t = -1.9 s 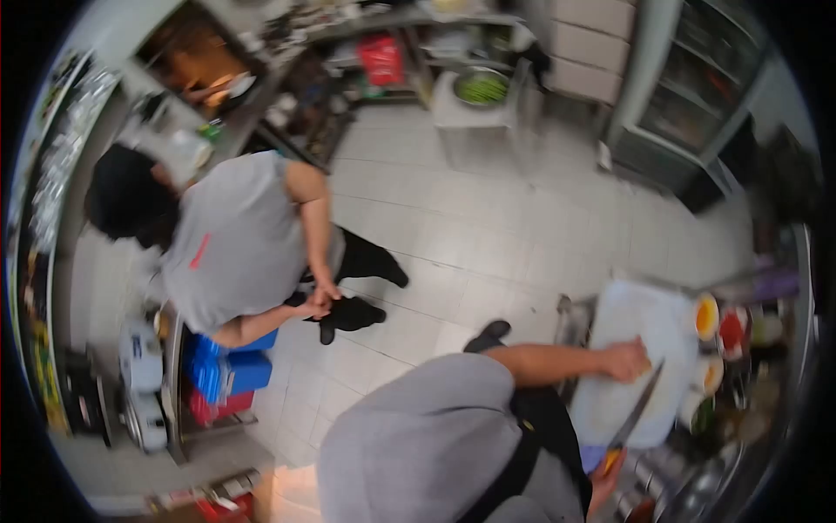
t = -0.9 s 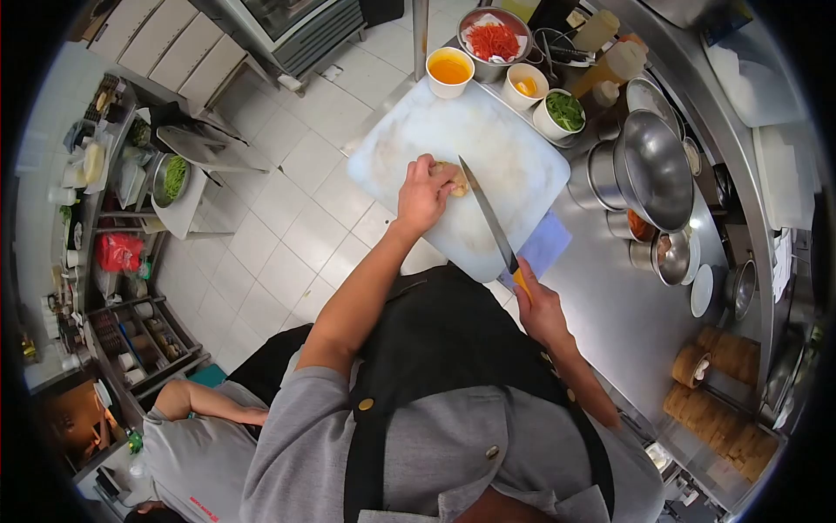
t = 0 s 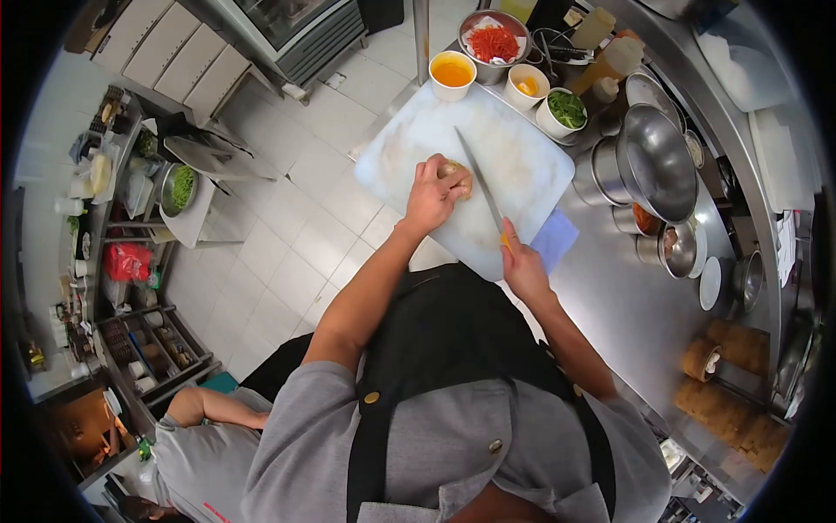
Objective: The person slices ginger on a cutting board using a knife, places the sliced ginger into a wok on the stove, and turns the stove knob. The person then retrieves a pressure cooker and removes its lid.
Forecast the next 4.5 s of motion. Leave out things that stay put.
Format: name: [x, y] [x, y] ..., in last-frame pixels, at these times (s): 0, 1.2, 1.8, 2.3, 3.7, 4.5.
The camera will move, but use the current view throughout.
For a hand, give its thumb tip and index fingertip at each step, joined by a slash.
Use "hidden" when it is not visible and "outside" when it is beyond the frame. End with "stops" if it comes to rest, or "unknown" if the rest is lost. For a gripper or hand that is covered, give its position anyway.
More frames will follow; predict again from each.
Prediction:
yellow-handled knife: [490, 199] [478, 182] [510, 202] [493, 185] [511, 203] [483, 187]
left hand: [461, 191]/[467, 174] [463, 188]/[470, 166] [456, 190]/[457, 164] [455, 173]/[461, 146] [456, 180]/[460, 160] [461, 173]/[460, 156]
right hand: [502, 249]/[509, 217] [493, 237]/[498, 204] [528, 242]/[530, 216] [515, 238]/[517, 206] [533, 258]/[535, 227] [498, 242]/[503, 209]

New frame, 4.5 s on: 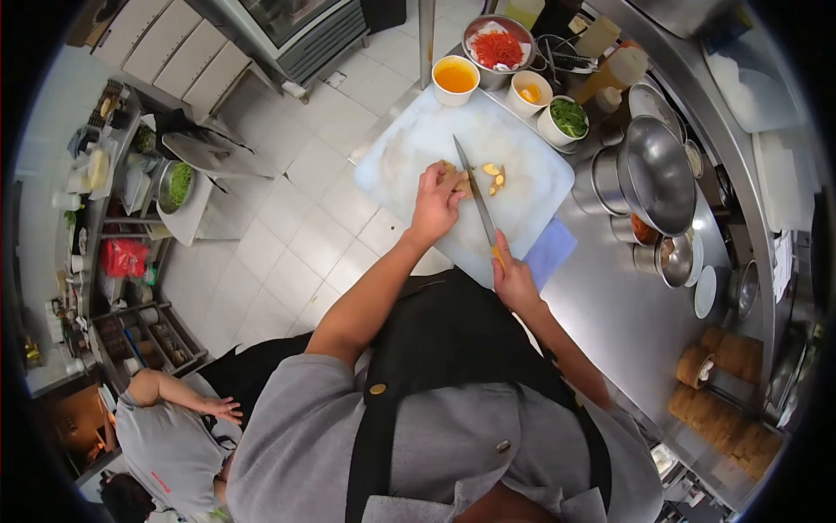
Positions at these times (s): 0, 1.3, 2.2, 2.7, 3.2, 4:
yellow-handled knife: [482, 207] [478, 208] [521, 198] [519, 218] [500, 230] [493, 221]
ginger root: [455, 179] [458, 181] [470, 186] [465, 184] [445, 185] [444, 183]
left hand: [460, 192]/[460, 175] [456, 195]/[460, 168] [463, 184]/[455, 169] [453, 200]/[452, 178] [443, 199]/[435, 179] [442, 198]/[436, 181]
right hand: [496, 262]/[502, 229] [489, 269]/[498, 233] [538, 239]/[545, 219] [534, 273]/[544, 246] [522, 285]/[528, 257] [522, 275]/[525, 245]

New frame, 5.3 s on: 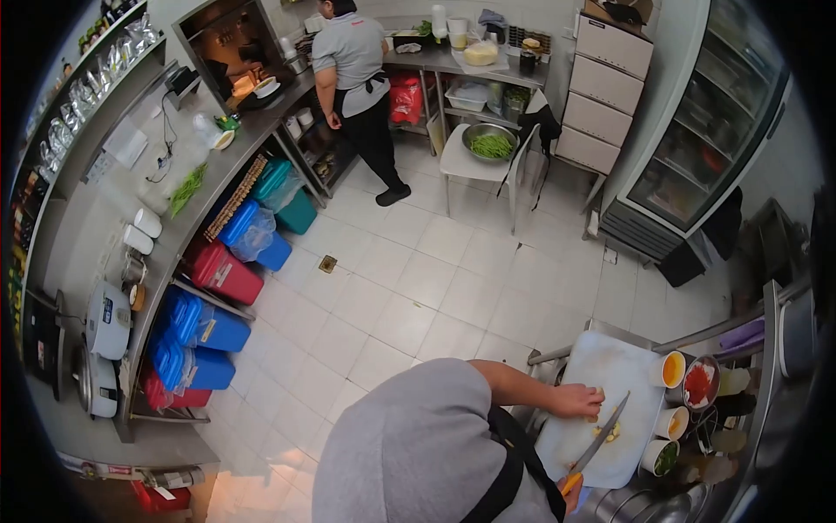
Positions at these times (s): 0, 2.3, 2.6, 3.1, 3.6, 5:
yellow-handled knife: [593, 447] [581, 468] [570, 467] [571, 460] [593, 458] [568, 438]
left hand: [583, 412]/[592, 409] [592, 390]/[597, 377] [592, 407]/[596, 385] [580, 428]/[587, 420] [573, 408]/[589, 407] [582, 408]/[596, 400]
right hand: [570, 478]/[575, 476] [565, 504]/[567, 504] [563, 500]/[569, 500] [563, 491]/[569, 489] [565, 492]/[567, 489] [561, 464]/[570, 467]

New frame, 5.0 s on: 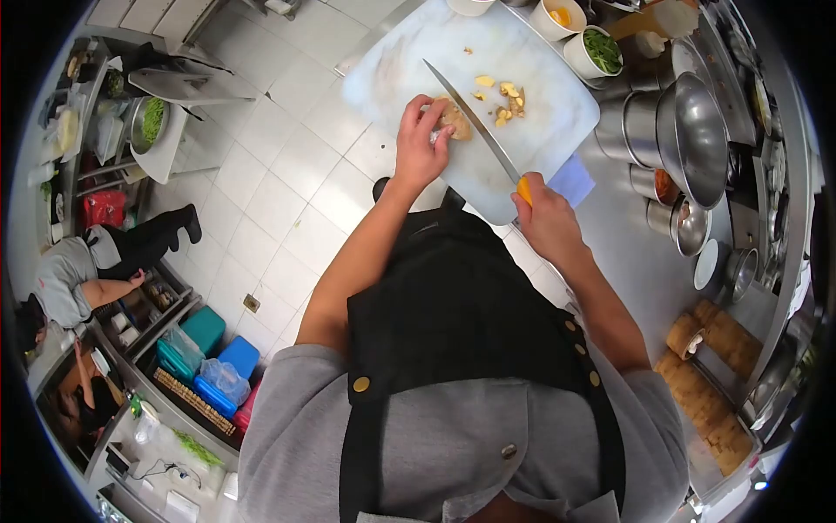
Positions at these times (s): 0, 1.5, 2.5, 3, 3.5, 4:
yellow-handled knife: [491, 141] [540, 88] [553, 86] stops
ginger root: [452, 119] [439, 80] [416, 50] stops
handful of cut ginger pieces: [504, 101] [504, 101] [504, 101] [471, 110] [398, 175] hidden
left hand: [448, 128]/[446, 104] [438, 100]/[431, 69] [405, 169]/[423, 181] [408, 144]/[440, 168] [395, 141]/[423, 151] [210, 122]/[224, 107]
right hand: [516, 197]/[529, 185] [565, 143]/[573, 128] [552, 140]/[563, 112] [464, 127]/[477, 81] [395, 176]/[382, 158] [200, 148]/[191, 143]

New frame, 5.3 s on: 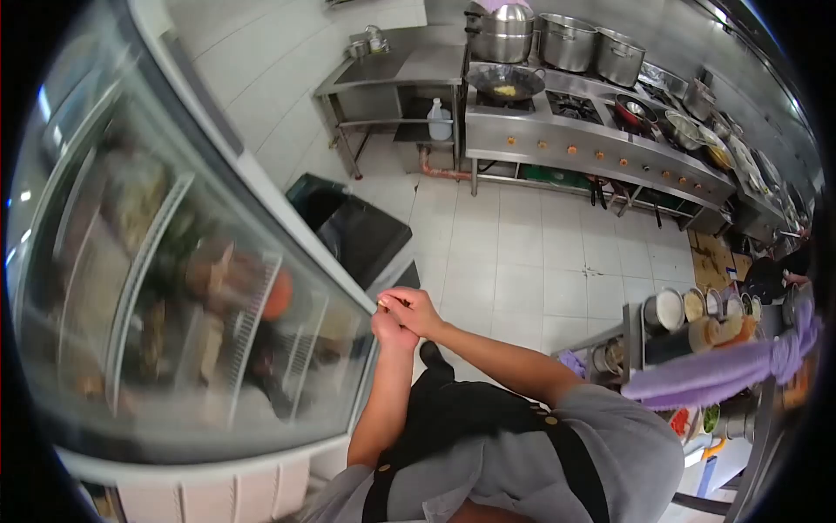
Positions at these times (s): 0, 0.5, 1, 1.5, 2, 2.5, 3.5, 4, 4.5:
left hand: [385, 293]/[399, 285] [345, 159]/[343, 166] [386, 246]/[383, 261] [474, 355]/[469, 349] outside outside outside outside unknown
right hand: [387, 299]/[385, 295] [351, 163]/[347, 167] [298, 152]/[291, 164] [323, 108]/[309, 121] [465, 447]/[440, 463] outside/[447, 515] outside outside outside

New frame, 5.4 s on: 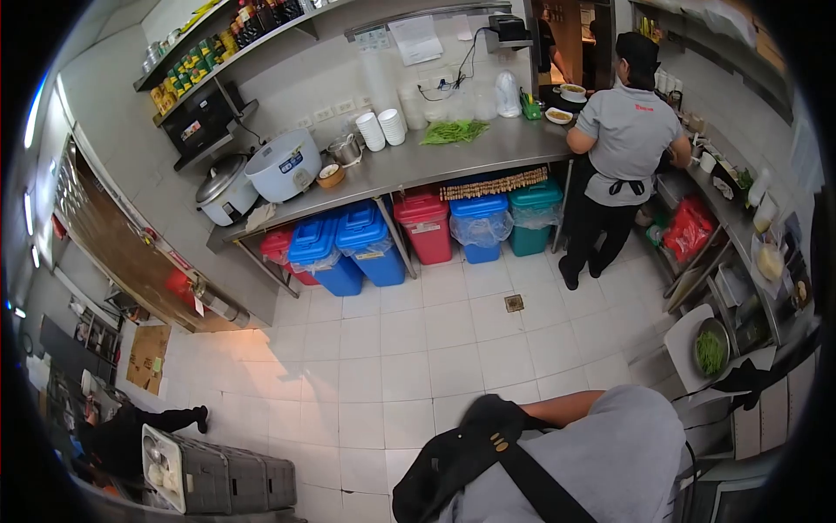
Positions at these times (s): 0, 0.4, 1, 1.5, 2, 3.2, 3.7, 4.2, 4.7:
right hand: [482, 429]/[479, 431] [488, 433]/[486, 432] [454, 438]/[451, 438] outside outside outside outside outside outside

